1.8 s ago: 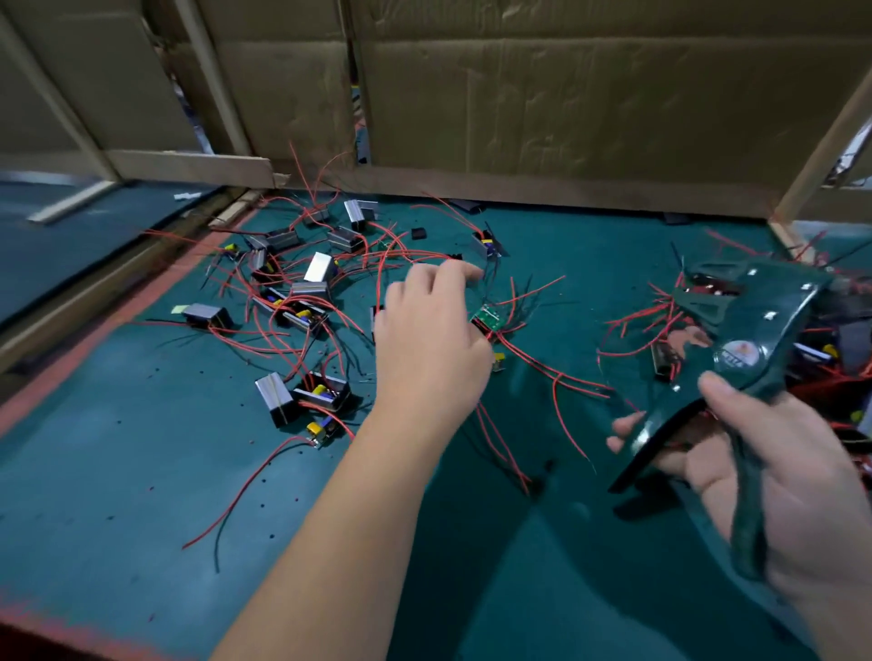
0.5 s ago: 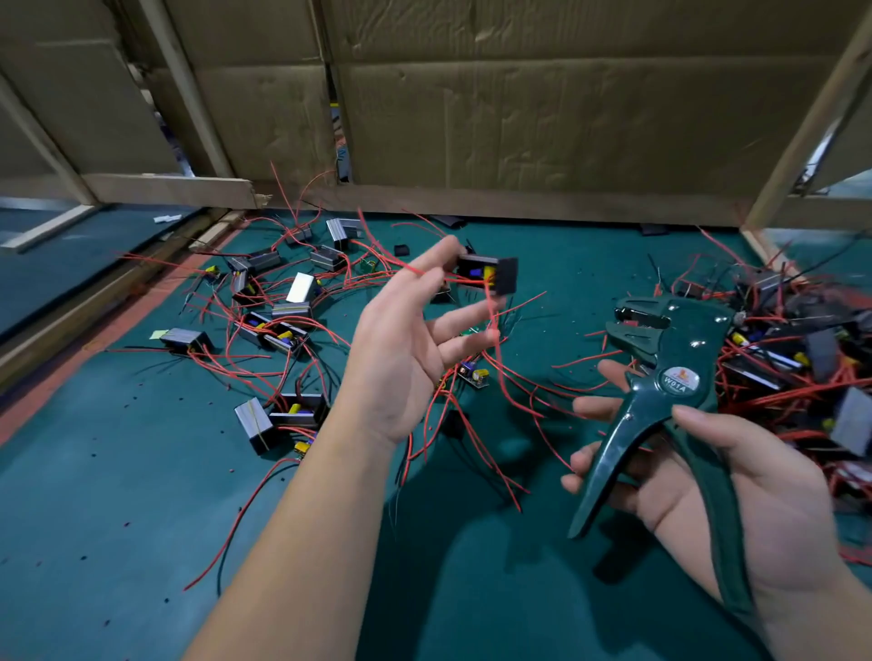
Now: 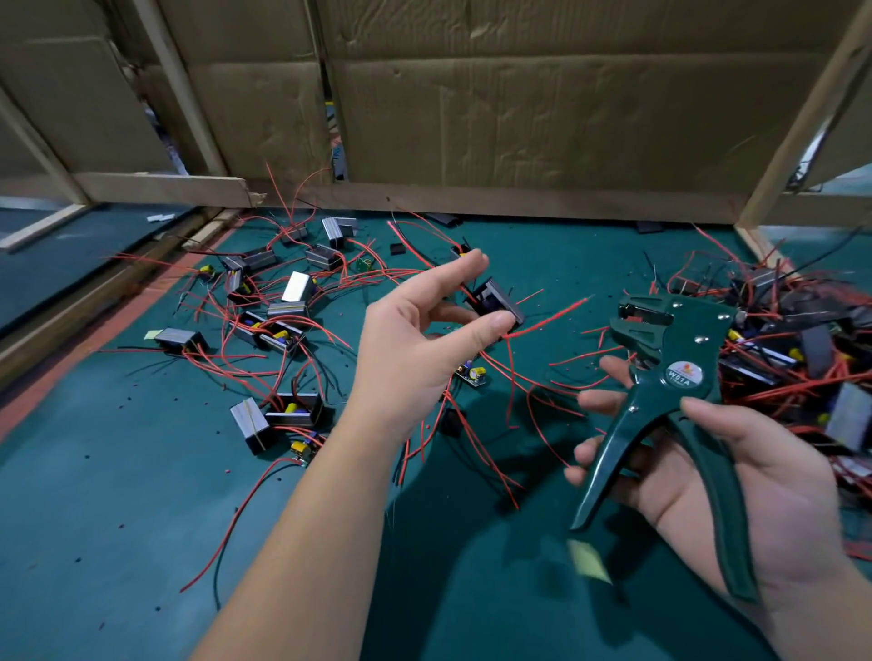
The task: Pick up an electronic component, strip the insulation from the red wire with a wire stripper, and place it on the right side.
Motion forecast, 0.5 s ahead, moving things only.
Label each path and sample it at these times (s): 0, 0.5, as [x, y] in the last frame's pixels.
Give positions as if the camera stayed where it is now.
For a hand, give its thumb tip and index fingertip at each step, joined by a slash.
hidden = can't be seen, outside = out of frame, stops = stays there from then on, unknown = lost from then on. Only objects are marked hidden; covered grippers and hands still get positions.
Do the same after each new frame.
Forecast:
black component with red wires: [496, 305] [491, 350]
left hand: [508, 320]/[483, 253] [479, 290]/[497, 270]

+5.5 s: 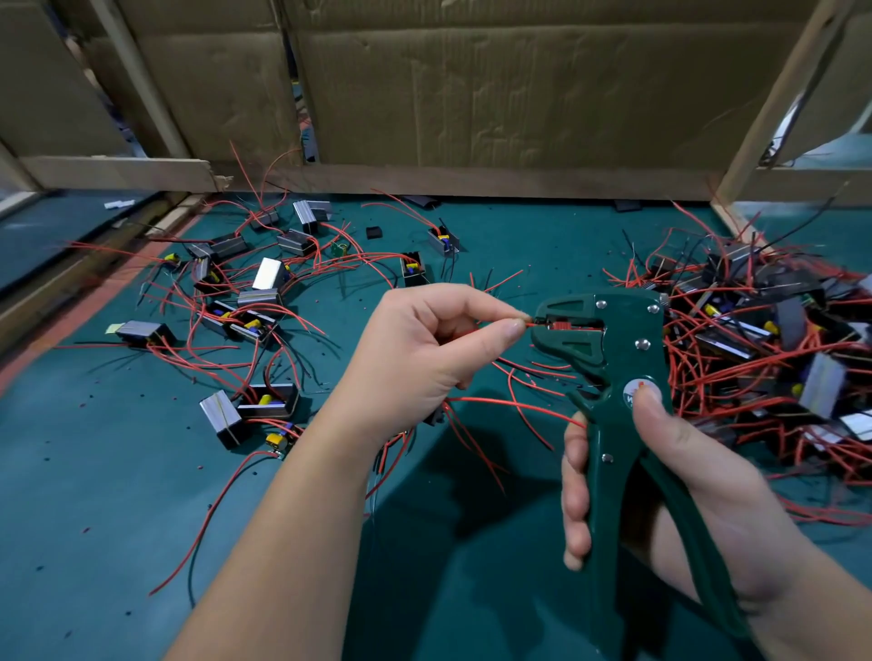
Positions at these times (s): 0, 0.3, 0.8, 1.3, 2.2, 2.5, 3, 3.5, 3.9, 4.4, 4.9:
green wire stripper: hidden [631, 403] [609, 408] [620, 421] [619, 400] [647, 372] [635, 385] [623, 372] [734, 273] [676, 348] [698, 352]
black component with red wires: hidden [442, 432] [441, 394] [452, 395] [497, 361] [537, 330] [552, 384] [561, 345] [636, 311] hidden hidden

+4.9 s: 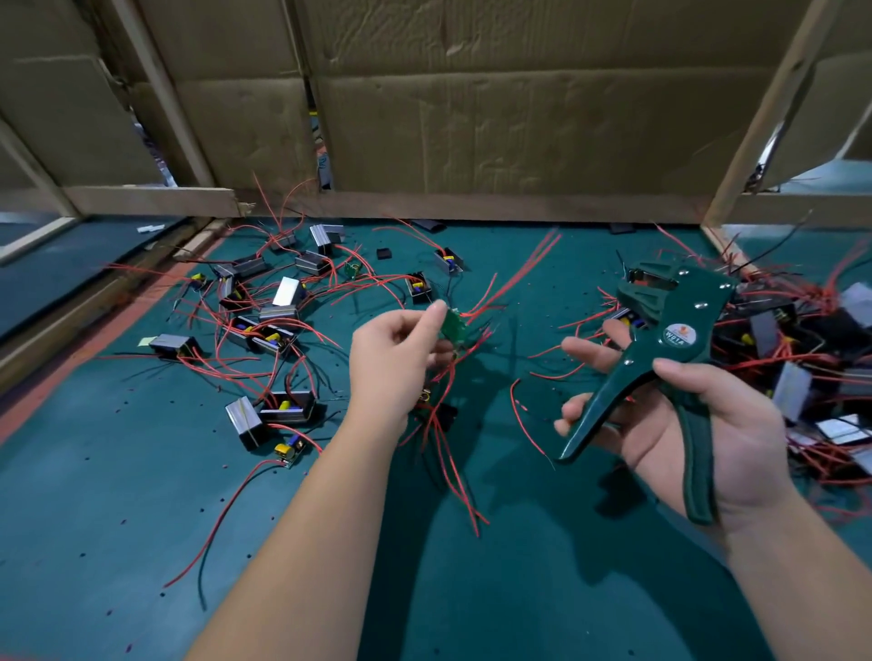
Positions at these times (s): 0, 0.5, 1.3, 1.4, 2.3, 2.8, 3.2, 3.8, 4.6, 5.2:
green wire stripper: [668, 357] [658, 362] [660, 367] [655, 370] [647, 359] [637, 363] [636, 366] [638, 368] [653, 370] [646, 368]
green circuit board with wires: [454, 326] [438, 341] hidden hidden [434, 213] [439, 181] [421, 179] [367, 245] stops
circuit board with yellow part: [458, 374] [458, 374] [458, 374] [497, 373] [463, 207] hidden hidden hidden hidden hidden
black component with red wires: [436, 299] [436, 299] [436, 299] [436, 299] [436, 299] [436, 299] [436, 299] [455, 294] [494, 223] [470, 269]
left hand: [438, 304]/[444, 325] [458, 354]/[419, 339] [526, 415]/[503, 317] [512, 387]/[491, 341] [446, 163]/[435, 209] [428, 153]/[436, 147] [429, 214]/[431, 220] [450, 314]/[440, 294] [473, 258]/[468, 229] [478, 378]/[466, 352]
right hand: [653, 367]/[604, 343] [667, 380]/[592, 359] [658, 377]/[591, 329] [651, 378]/[587, 331] [668, 363]/[566, 328] [667, 369]/[554, 337] [660, 369]/[557, 336] [660, 373]/[556, 341] [677, 373]/[574, 338] [662, 365]/[579, 336]

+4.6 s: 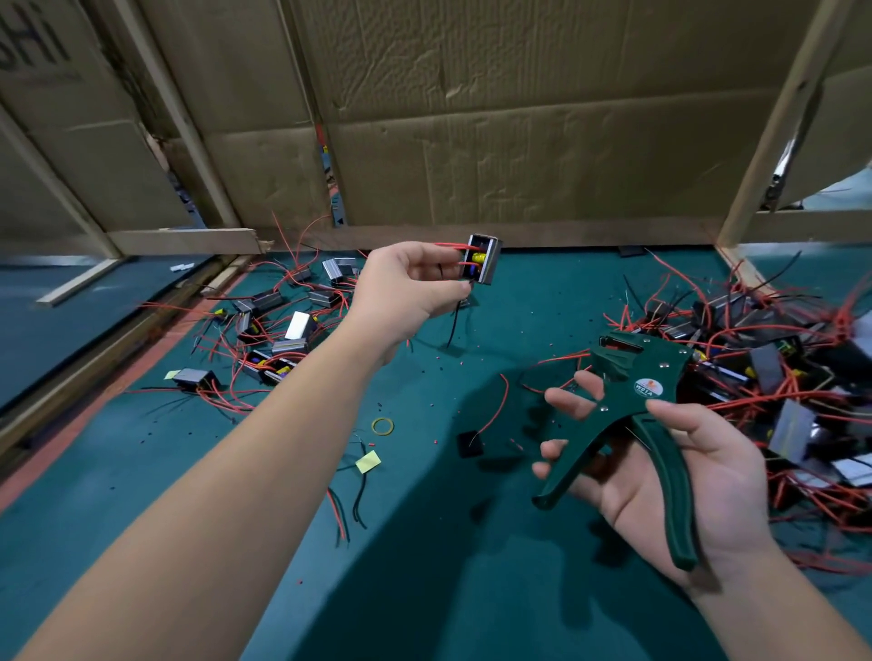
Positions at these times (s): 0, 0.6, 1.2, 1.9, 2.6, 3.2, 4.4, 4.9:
green wire stripper: [635, 406] [629, 404] [636, 404] [621, 411] [632, 407] [630, 407] [617, 408] [602, 411]
black component with red wires: [481, 259] [466, 300] stops
black square piece with red wire: [470, 444] [470, 444] [456, 362] hidden hidden hidden hidden hidden
ribbed silver and black component: [246, 459] [246, 459] [246, 459] [257, 451] [421, 385] hidden hidden hidden
black component with red wires: [291, 438] [291, 438] [291, 438] [298, 432] [438, 409] [441, 420] [488, 404] [448, 413]
left hand: [465, 292]/[460, 264] [471, 410]/[461, 382] [478, 364]/[451, 362] [295, 482]/[282, 428] [318, 332]/[338, 285] [448, 389]/[424, 379] [514, 359]/[517, 381] [508, 389]/[531, 387]
right hand: [652, 412]/[562, 371] [642, 402]/[566, 369] [646, 398]/[572, 369] [636, 407]/[563, 375] [644, 404]/[569, 371] [640, 405]/[565, 372] [614, 437]/[530, 384] [587, 448]/[521, 389]

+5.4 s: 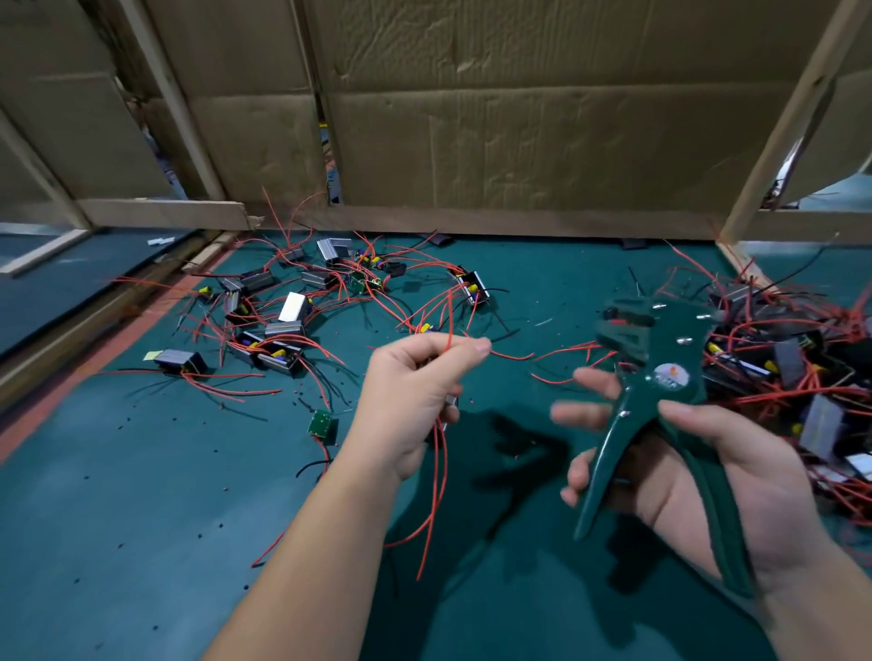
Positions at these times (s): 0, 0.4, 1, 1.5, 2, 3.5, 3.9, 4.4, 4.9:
green wire stripper: [659, 398] [600, 440] [598, 449] [608, 440] [589, 442] [610, 428] [595, 436] stops
black component with red wires: [441, 416] [437, 424] [430, 438] [426, 445] [430, 438] [433, 427] [523, 392] [653, 339] [653, 339]
left hand: [490, 345]/[489, 354] [491, 356]/[486, 363] [495, 366]/[490, 373] [473, 328]/[502, 359] [491, 339]/[465, 385] [450, 334]/[445, 389] [414, 283]/[432, 251] [608, 201]/[594, 204] [471, 345]/[484, 296]
right hand: [672, 427]/[563, 381] [586, 441]/[513, 439] [601, 447]/[548, 471] [590, 406]/[557, 475] [602, 460]/[532, 467] [610, 398]/[562, 453] [596, 425]/[533, 459] [619, 460]/[512, 463] [618, 463]/[511, 454]

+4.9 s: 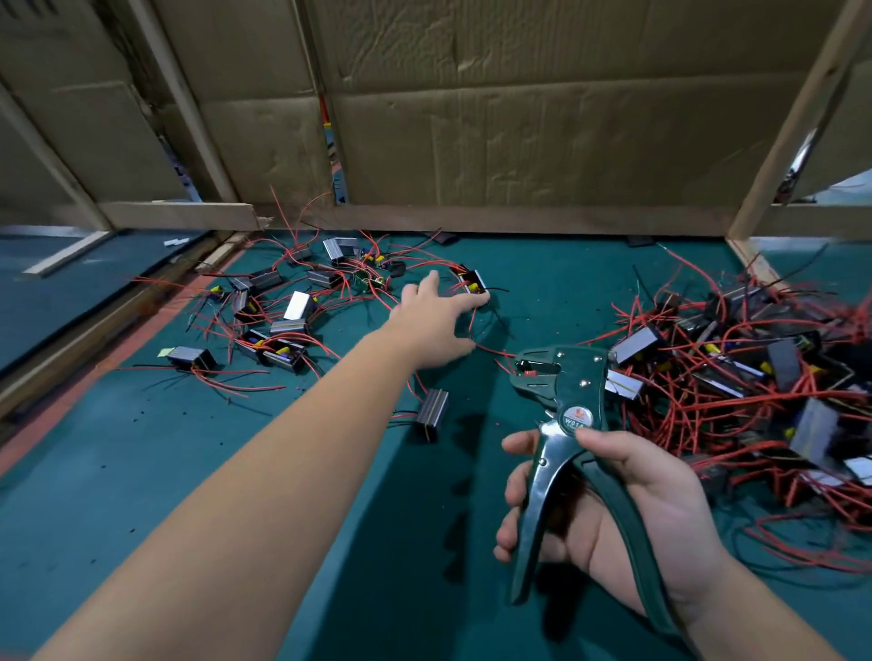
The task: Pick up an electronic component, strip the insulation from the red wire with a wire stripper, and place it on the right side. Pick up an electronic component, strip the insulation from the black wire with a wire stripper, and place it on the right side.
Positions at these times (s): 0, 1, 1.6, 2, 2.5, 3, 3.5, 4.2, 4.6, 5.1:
green wire stripper: [570, 438] [573, 437] [585, 430] [587, 424] [609, 417] [592, 422] [595, 420] [567, 450] stops
gray and black wired component: [289, 326] [318, 294] [340, 306] [361, 276] [470, 337] [467, 378] [458, 402] [442, 423] [439, 426] [431, 426]
left hand: [470, 344]/[485, 295] [299, 289]/[308, 291] [361, 308]/[315, 305] [350, 282]/[369, 257] [488, 329]/[472, 321] [475, 353]/[455, 279] [488, 343]/[508, 340] [491, 366]/[489, 382] [489, 370]/[486, 384] [490, 367]/[478, 372]
right hand: [590, 463]/[495, 452] [600, 471]/[500, 446] [611, 462]/[509, 436] [614, 455]/[508, 432] [639, 435]/[529, 405] [614, 440]/[516, 415] [613, 439]/[516, 416] [564, 446]/[492, 461] [567, 428]/[516, 479] [569, 412]/[522, 483]

